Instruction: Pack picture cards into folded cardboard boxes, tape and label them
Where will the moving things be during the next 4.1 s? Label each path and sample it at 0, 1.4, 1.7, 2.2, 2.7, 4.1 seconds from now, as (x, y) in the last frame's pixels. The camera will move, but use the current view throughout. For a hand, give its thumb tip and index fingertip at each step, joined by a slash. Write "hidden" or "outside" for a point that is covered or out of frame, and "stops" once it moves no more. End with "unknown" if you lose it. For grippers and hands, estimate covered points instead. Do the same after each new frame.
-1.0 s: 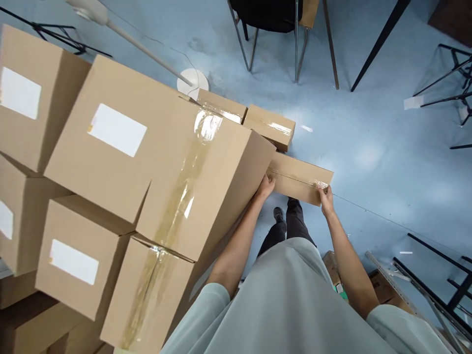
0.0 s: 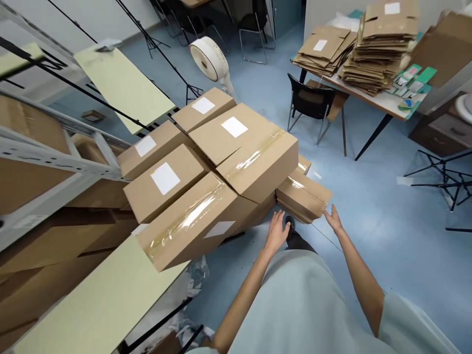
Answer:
stack of flattened cardboard boxes: (325, 46) (325, 46) (325, 46) (325, 46) (325, 46) (316, 37)
left hand: (287, 223)/(286, 212) (388, 106)/(381, 106) (382, 75)/(379, 77) (365, 36)/(361, 42) (322, 31)/(319, 37) (307, 52)/(305, 52)
right hand: (321, 208)/(327, 201) (434, 99)/(422, 100) (422, 65)/(412, 71) (387, 34)/(378, 45) (334, 20)/(330, 26) (323, 40)/(325, 43)

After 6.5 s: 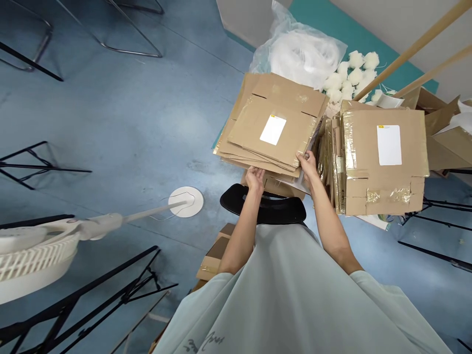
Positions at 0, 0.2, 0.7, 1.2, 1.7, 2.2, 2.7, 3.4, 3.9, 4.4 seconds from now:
stack of flattened cardboard boxes: (274, 124) (272, 120) (272, 126) (255, 131) (232, 148) outside hidden outside outside outside
left hand: (257, 168)/(256, 167) (262, 168)/(258, 167) (263, 159)/(261, 160) (251, 161)/(246, 157) (218, 202)/(213, 194) (269, 350)/(219, 337) outside outside outside outside

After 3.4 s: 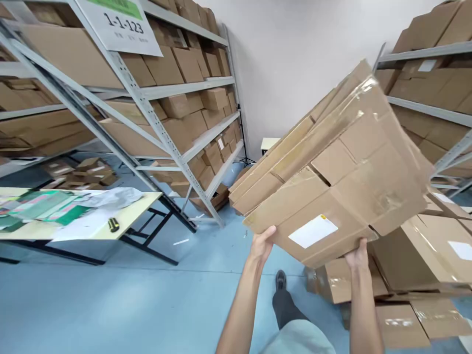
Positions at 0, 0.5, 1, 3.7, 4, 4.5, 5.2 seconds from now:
stack of flattened cardboard boxes: (336, 177) (282, 150) (259, 145) (272, 138) stops
pink picture card pack: hidden hidden (287, 116) (301, 127) (302, 125) (302, 116) (333, 121)
left hand: (275, 225)/(270, 215) (252, 160)/(249, 162) (244, 151)/(245, 154) (301, 138)/(299, 140) (299, 139)/(299, 140) (299, 122)/(299, 124) (328, 124)/(331, 124)
right hand: (357, 235)/(351, 226) (300, 165)/(300, 167) (273, 137)/(275, 140) (298, 139)/(299, 140) (296, 138)/(298, 139) (303, 127)/(305, 129) (330, 121)/(331, 125)

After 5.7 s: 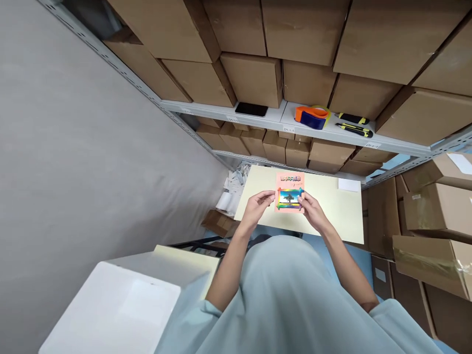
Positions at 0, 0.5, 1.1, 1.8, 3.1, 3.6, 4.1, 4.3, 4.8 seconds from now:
pink picture card pack: (290, 192) (287, 181) (266, 173) (262, 176) (274, 175) (280, 183) (275, 175) (274, 178) (264, 185)
left hand: (275, 195)/(276, 193) (274, 183)/(275, 181) (252, 174)/(256, 173) (253, 171)/(255, 179) (273, 188)/(274, 185) (269, 184)/(269, 186) (272, 189)/(275, 184) (262, 181)/(262, 174) (254, 186)/(255, 184)
right hand: (298, 197)/(294, 197) (291, 186)/(291, 182) (277, 177)/(284, 166) (272, 174)/(277, 190) (273, 191)/(276, 182) (285, 184)/(288, 183) (277, 183)/(278, 183) (279, 181)/(279, 182) (272, 186)/(271, 185)

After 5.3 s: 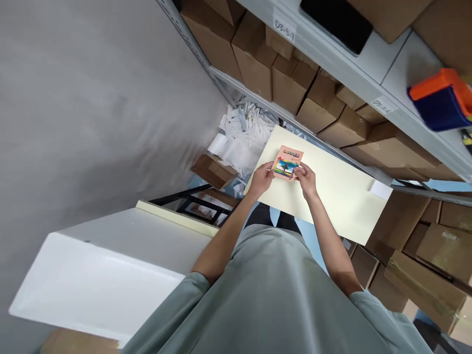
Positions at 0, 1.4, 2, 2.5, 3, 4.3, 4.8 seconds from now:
pink picture card pack: (287, 163) (286, 150) stops
white foam wrapping sheet: hidden (261, 156) (261, 156) (260, 154) (259, 156) (227, 124) (216, 106)
left hand: (277, 170)/(277, 164) (235, 175)/(235, 175) (242, 168)/(242, 167) (248, 166)/(245, 167) unknown
right hand: (294, 168)/(295, 163) (234, 151)/(237, 149) (243, 155)/(242, 151) (246, 149)/(242, 143) (244, 149)/(244, 146) (193, 143)/(199, 137) (253, 176)/(262, 161)

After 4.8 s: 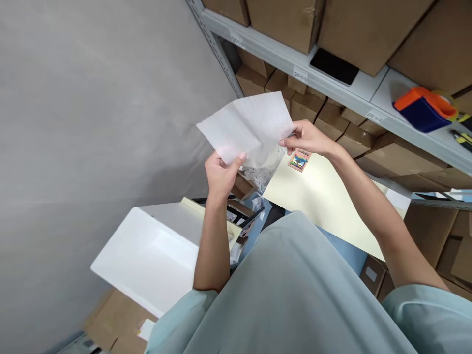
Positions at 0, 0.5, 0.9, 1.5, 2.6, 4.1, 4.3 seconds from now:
pink picture card pack: (299, 159) (299, 159) (299, 159) (299, 159) (299, 159) (306, 162) (320, 171)
white foam wrapping sheet: (249, 127) (270, 112) (300, 136) (315, 193) (318, 204) (328, 207) (328, 207)
left hand: (243, 150)/(236, 149) (291, 158)/(285, 158) (341, 178)/(342, 156) (294, 188)/(300, 188) (347, 220)/(344, 215) (296, 160)/(299, 160) (310, 168)/(311, 168)
right hand: (275, 147)/(281, 143) (336, 132)/(320, 126) (317, 150)/(316, 149) (371, 193)/(363, 197) (389, 239)/(381, 233) (303, 168)/(305, 169) (318, 175)/(318, 173)

